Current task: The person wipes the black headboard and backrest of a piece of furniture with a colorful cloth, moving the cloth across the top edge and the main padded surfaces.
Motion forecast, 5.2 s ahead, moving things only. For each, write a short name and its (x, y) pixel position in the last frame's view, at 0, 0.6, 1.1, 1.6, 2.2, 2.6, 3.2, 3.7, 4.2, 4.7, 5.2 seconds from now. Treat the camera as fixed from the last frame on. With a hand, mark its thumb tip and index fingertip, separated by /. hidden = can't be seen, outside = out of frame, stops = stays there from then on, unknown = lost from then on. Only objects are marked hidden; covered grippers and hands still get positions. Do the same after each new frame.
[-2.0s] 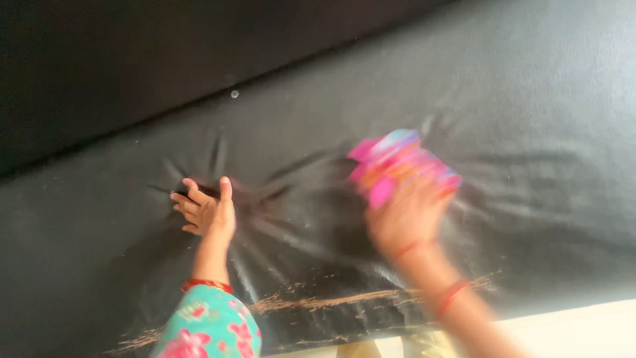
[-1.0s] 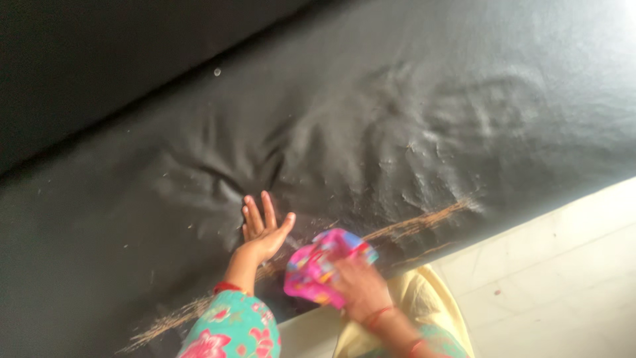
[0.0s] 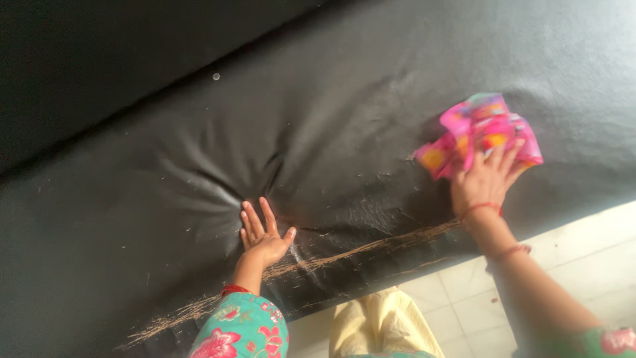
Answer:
pink multicolored cloth: (481, 137) (314, 206) (343, 202) (385, 139) (390, 104) (189, 160) (175, 145) (259, 134) (143, 219) (213, 151) (183, 175)
left hand: (294, 230)/(261, 198) (269, 236)/(266, 213) (201, 228)/(134, 235) (192, 211)/(156, 219) (198, 212)/(158, 216) (207, 209)/(166, 208) (206, 211)/(165, 207) (189, 242)/(135, 226) (108, 262)/(23, 264) (133, 266)/(51, 266) (141, 270)/(62, 269)
right hand: (452, 165)/(469, 137) (305, 242)/(308, 214) (314, 245)/(330, 222) (338, 152)/(352, 138) (346, 136)/(361, 108) (196, 198)/(202, 169) (175, 190)/(177, 171) (223, 158)/(252, 117) (147, 272)/(161, 252) (193, 177)/(203, 158) (146, 182)/(168, 159)

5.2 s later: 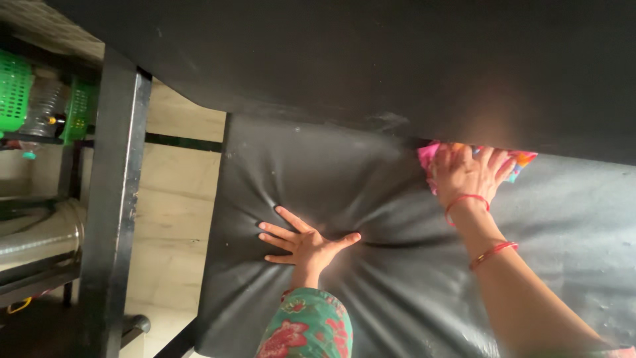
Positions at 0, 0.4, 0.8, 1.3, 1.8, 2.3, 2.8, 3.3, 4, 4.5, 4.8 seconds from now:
pink multicolored cloth: (475, 159) (333, 171) (393, 150) (415, 129) (260, 120) (281, 116) (251, 172) (255, 241) (265, 249) (306, 252) (502, 268)
left hand: (358, 235)/(272, 210) (357, 240)/(273, 212) (360, 239)/(272, 210) (340, 215)/(251, 194) (342, 214)/(256, 200) (347, 213)/(260, 197) (298, 243)/(254, 238) (238, 289)/(230, 277) (243, 293)/(244, 270) (259, 278)/(259, 259) (278, 261)/(269, 240)
right hand: (425, 155)/(451, 140) (335, 209)/(335, 191) (369, 170)/(381, 158) (415, 107)/(442, 86) (255, 123)/(250, 108) (313, 116)/(283, 109) (251, 172)/(239, 148) (238, 273)/(231, 259) (259, 267)/(257, 249) (329, 283)/(306, 274) (455, 275)/(474, 255)

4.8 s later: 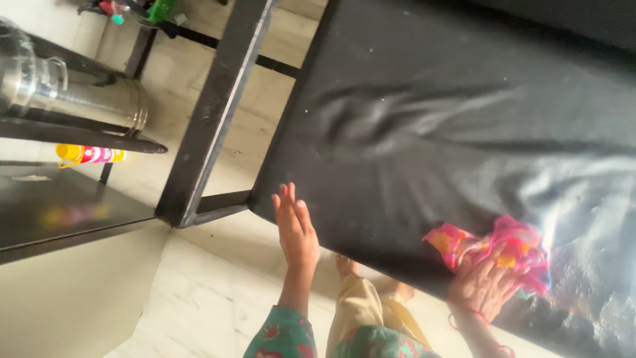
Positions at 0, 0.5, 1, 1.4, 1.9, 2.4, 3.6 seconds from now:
pink multicolored cloth: (492, 254) (385, 234) (390, 212) (435, 134) (436, 77) (396, 43) outside
left hand: (299, 204)/(291, 185) (331, 204)/(303, 182) (339, 245)/(306, 200) (344, 240)/(312, 193) (343, 197)/(326, 163) (349, 198)/(332, 155) outside
right hand: (449, 256)/(468, 241) (370, 260)/(380, 233) (371, 237)/(379, 218) (404, 135)/(417, 126) (423, 115)/(416, 95) (424, 78)/(407, 54) (367, 50)/(345, 22)

